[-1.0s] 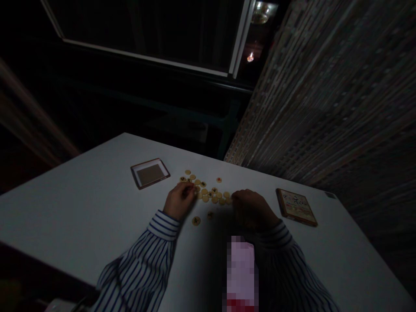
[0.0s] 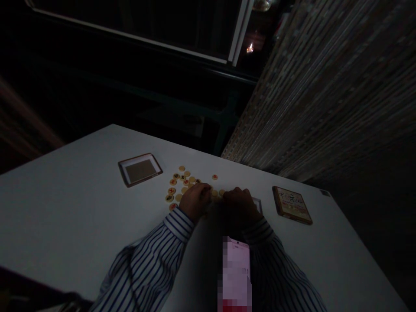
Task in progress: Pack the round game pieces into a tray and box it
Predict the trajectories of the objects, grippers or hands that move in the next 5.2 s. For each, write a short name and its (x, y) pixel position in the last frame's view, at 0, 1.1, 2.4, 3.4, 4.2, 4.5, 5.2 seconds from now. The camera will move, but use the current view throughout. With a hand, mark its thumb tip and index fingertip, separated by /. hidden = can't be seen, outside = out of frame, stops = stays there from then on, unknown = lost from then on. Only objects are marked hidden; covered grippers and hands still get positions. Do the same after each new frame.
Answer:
left hand: (209, 191)/(211, 188) (214, 198)/(218, 192) (218, 200)/(219, 194) (210, 194)/(210, 191) (205, 191)/(206, 189) stops
right hand: (225, 200)/(226, 200) (225, 198)/(222, 195) (224, 197)/(221, 194) (220, 205)/(219, 202) (219, 211)/(220, 212) (219, 211)/(221, 212) (219, 202)/(220, 202)

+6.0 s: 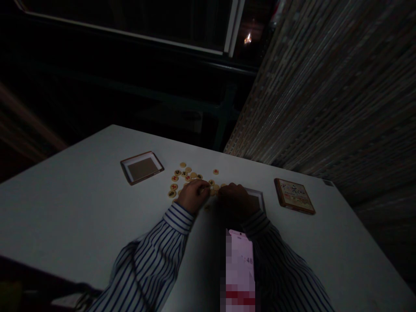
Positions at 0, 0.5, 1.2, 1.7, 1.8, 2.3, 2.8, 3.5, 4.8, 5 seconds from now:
left hand: (208, 188)/(210, 186) (208, 189)/(210, 186) (213, 191)/(216, 186) (213, 190)/(215, 185) (213, 190)/(215, 186) (213, 190)/(214, 187) (211, 190)/(213, 187) (204, 183)/(205, 180) (169, 180)/(171, 178) (170, 182)/(173, 180)
right hand: (222, 196)/(223, 197) (222, 195)/(222, 195) (219, 192)/(217, 189) (220, 190)/(217, 190) (220, 190)/(217, 190) (219, 192)/(215, 187) (217, 195)/(215, 190) (224, 198)/(227, 199) (214, 194)/(214, 192) (203, 194)/(203, 192)

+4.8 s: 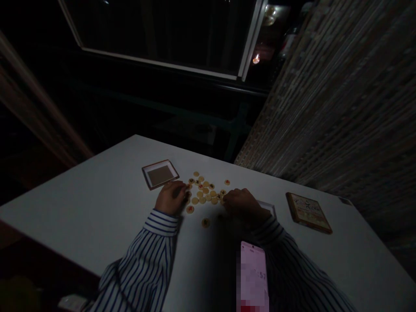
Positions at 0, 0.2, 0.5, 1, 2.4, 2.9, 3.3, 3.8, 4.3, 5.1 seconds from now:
round game piece with red character: hidden hidden hidden hidden (197, 191) (196, 193) (195, 194) (195, 199) (196, 200) hidden
left hand: (185, 188)/(186, 186) (185, 190)/(187, 187) (183, 189)/(186, 187) (183, 190)/(187, 188) (196, 198)/(197, 189) (197, 198)/(197, 190) (196, 197)/(195, 191) (196, 201)/(195, 196) stops
right hand: (226, 204)/(226, 202) (216, 203)/(215, 201) (203, 202)/(201, 201) (197, 203)/(196, 202) (197, 193)/(197, 191) (197, 192)/(197, 192) (199, 191)/(200, 192) (208, 193)/(207, 197) (207, 201)/(207, 197) (202, 203)/(203, 197)

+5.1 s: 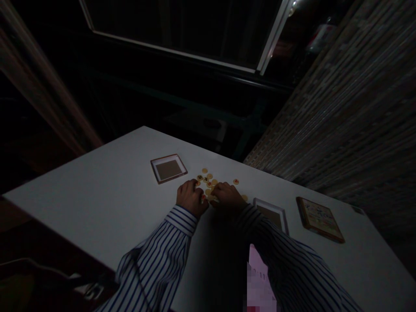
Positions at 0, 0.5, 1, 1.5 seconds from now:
left hand: (205, 199)/(203, 193) (202, 194)/(205, 190) (208, 196)/(213, 188) (214, 196)/(214, 188)
right hand: (210, 201)/(211, 195) (212, 200)/(212, 194) (214, 195)/(212, 195) (215, 193)/(214, 197)

